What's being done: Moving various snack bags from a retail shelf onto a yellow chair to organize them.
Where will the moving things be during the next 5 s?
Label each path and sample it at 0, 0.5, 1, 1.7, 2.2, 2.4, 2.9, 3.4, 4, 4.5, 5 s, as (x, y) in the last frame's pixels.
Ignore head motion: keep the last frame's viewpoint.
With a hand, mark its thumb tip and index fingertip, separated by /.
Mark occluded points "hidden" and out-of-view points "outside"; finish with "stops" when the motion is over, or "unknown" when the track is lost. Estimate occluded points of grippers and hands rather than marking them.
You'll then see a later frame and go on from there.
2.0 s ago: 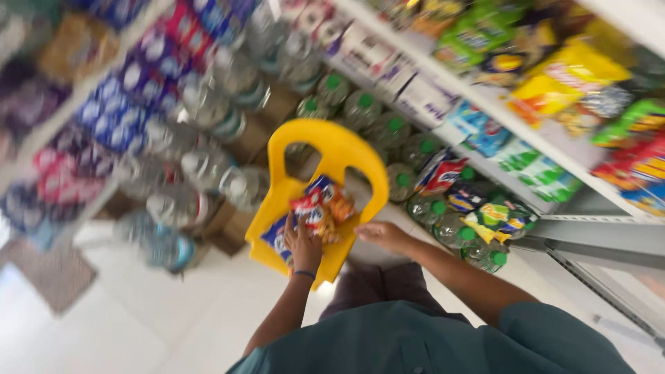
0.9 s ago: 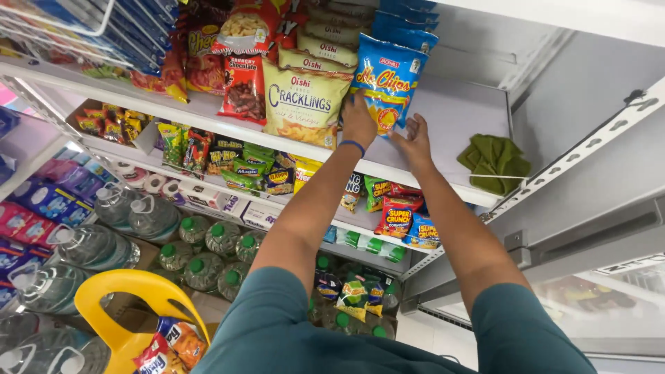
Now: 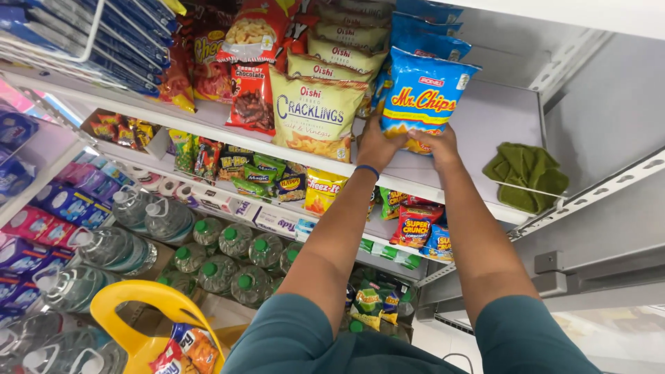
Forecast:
pair of blue Mr. Chips bags: (421, 99) (436, 122) (390, 207) (263, 329) outside outside outside outside outside stops
left hand: (410, 137)/(379, 110) (415, 156)/(395, 114) (385, 244)/(371, 196) (271, 370)/(262, 326) outside outside outside outside outside (262, 328)/(270, 320) (438, 178)/(440, 163)
right hand: (411, 132)/(421, 114) (423, 158)/(453, 123) (414, 221)/(426, 190) (311, 308)/(305, 291) outside outside outside outside outside (295, 361)/(292, 345) (466, 161)/(460, 154)

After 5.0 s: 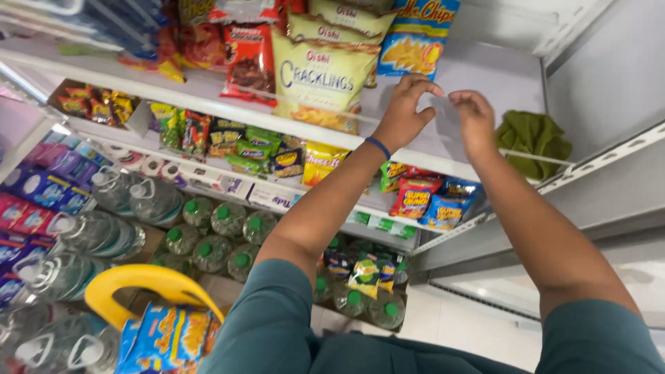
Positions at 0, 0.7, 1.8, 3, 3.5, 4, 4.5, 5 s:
blue Mr. Chips bag: (418, 36) (418, 36) (470, 4) (505, 158) (254, 344) outside outside outside
blue Mr. Chips bag: hidden outside outside (448, 108) (280, 218) (290, 361) outside outside
blue Mr. Chips bag: hidden outside outside hidden (302, 218) (241, 323) (219, 371) (218, 365)
left hand: (437, 113)/(440, 98) (476, 107)/(477, 71) (457, 101)/(446, 46) (509, 237)/(462, 127) (323, 341)/(240, 267) outside outside outside
right hand: (459, 104)/(454, 97) (472, 30)/(473, 22) outside/(454, 7) (515, 144)/(470, 121) (323, 258)/(305, 239) (283, 353)/(274, 322) outside/(264, 367) outside/(268, 362)

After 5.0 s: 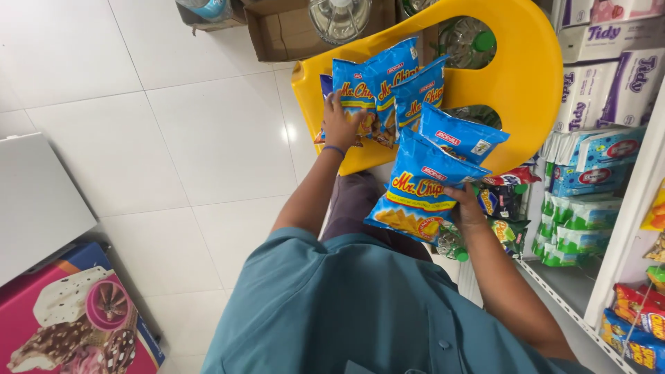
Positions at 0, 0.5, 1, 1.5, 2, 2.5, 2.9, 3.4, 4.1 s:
blue Mr. Chips bag: (421, 189) (393, 192) (352, 143) (358, 147) (337, 169) hidden hidden hidden hidden
blue Mr. Chips bag: (459, 137) (453, 165) (453, 183) (428, 187) (374, 177) (352, 158) (398, 186) stops
left hand: (364, 111)/(338, 90) (388, 212)/(383, 185) (367, 140)/(362, 144) (378, 149)/(369, 157) (372, 185)/(371, 168) (347, 150)/(314, 133) (437, 191)/(447, 161) outside outside
right hand: (446, 190)/(445, 167) (433, 189)/(450, 169) (443, 196)/(463, 174) (425, 202)/(441, 179) (384, 193)/(397, 168) (404, 200)/(403, 189) (512, 238)/(522, 225) outside outside

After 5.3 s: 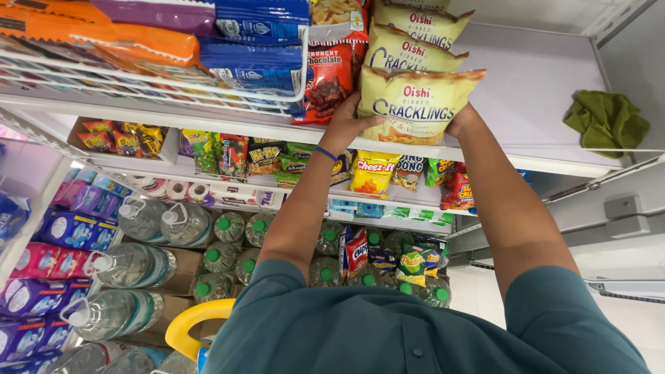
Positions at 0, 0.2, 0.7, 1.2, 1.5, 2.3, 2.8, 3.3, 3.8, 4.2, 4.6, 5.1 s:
pale yellow Oishi Cracklings bag: (416, 106) (421, 108) (407, 149) (365, 273) (360, 310) outside outside outside outside outside outside outside
pale yellow Oishi Cracklings bag: (414, 54) (421, 55) (517, 105) (391, 222) (345, 257) outside outside outside outside stops
left hand: (381, 120)/(376, 93) (383, 119)/(382, 94) (361, 170)/(355, 149) (335, 304)/(333, 285) (340, 349)/(339, 328) outside outside outside outside outside outside (262, 331)/(241, 321)
right hand: (434, 83)/(422, 86) (445, 77)/(434, 72) (525, 130)/(559, 110) (393, 240)/(381, 226) (365, 276)/(354, 274) outside outside outside outside outside outside/(300, 373) (422, 249)/(424, 243)

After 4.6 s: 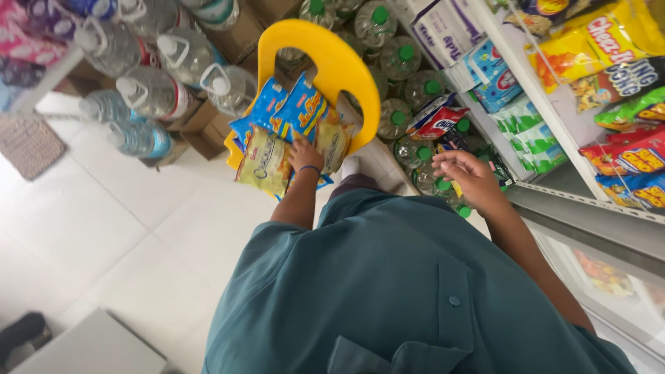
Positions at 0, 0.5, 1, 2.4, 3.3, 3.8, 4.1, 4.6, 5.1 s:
pale yellow Oishi Cracklings bag: outside outside outside outside (426, 160) (279, 154) (276, 147) (258, 158) (258, 158)
pale yellow Oishi Cracklings bag: hidden hidden hidden outside (605, 113) (398, 159) (368, 155) (324, 143) (297, 141)
left hand: (322, 148)/(301, 135) (483, 86)/(495, 51) outside outside (449, 223)/(417, 168) (298, 188)/(270, 167) (306, 174)/(273, 152) (297, 163)/(287, 146) (280, 144)/(269, 128)
right hand: (446, 165)/(436, 160) outside outside outside (608, 170)/(635, 127) (417, 186)/(416, 157) (382, 173)/(385, 151) (343, 167)/(340, 157) (369, 175)/(361, 175)

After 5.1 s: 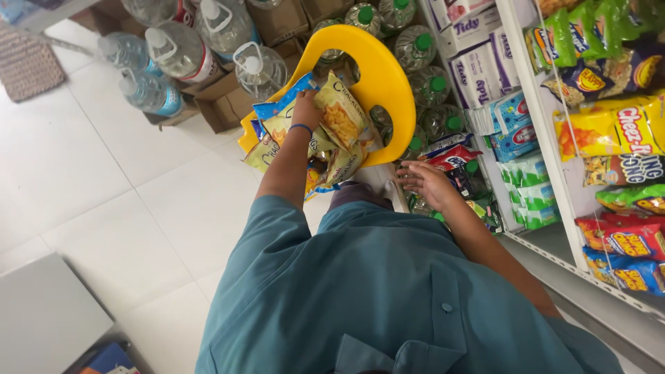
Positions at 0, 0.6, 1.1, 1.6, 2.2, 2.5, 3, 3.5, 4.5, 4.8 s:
pale yellow Oishi Cracklings bag: (341, 112) (368, 104) stops
pale yellow Oishi Cracklings bag: outside outside outside outside outside outside outside outside (503, 217) (386, 212)
pale yellow Oishi Cracklings bag: outside outside outside outside outside outside outside outside (654, 285) (511, 263)
left hand: (323, 111)/(317, 90) (344, 101)/(331, 65) (453, 152)/(476, 131) outside outside outside outside outside (512, 279)/(507, 236) (397, 260)/(395, 237)
right hand: (413, 166)/(404, 164) (451, 180)/(443, 175) (485, 237)/(479, 228) outside outside outside outside outside (600, 260)/(603, 225) (494, 249)/(494, 221)

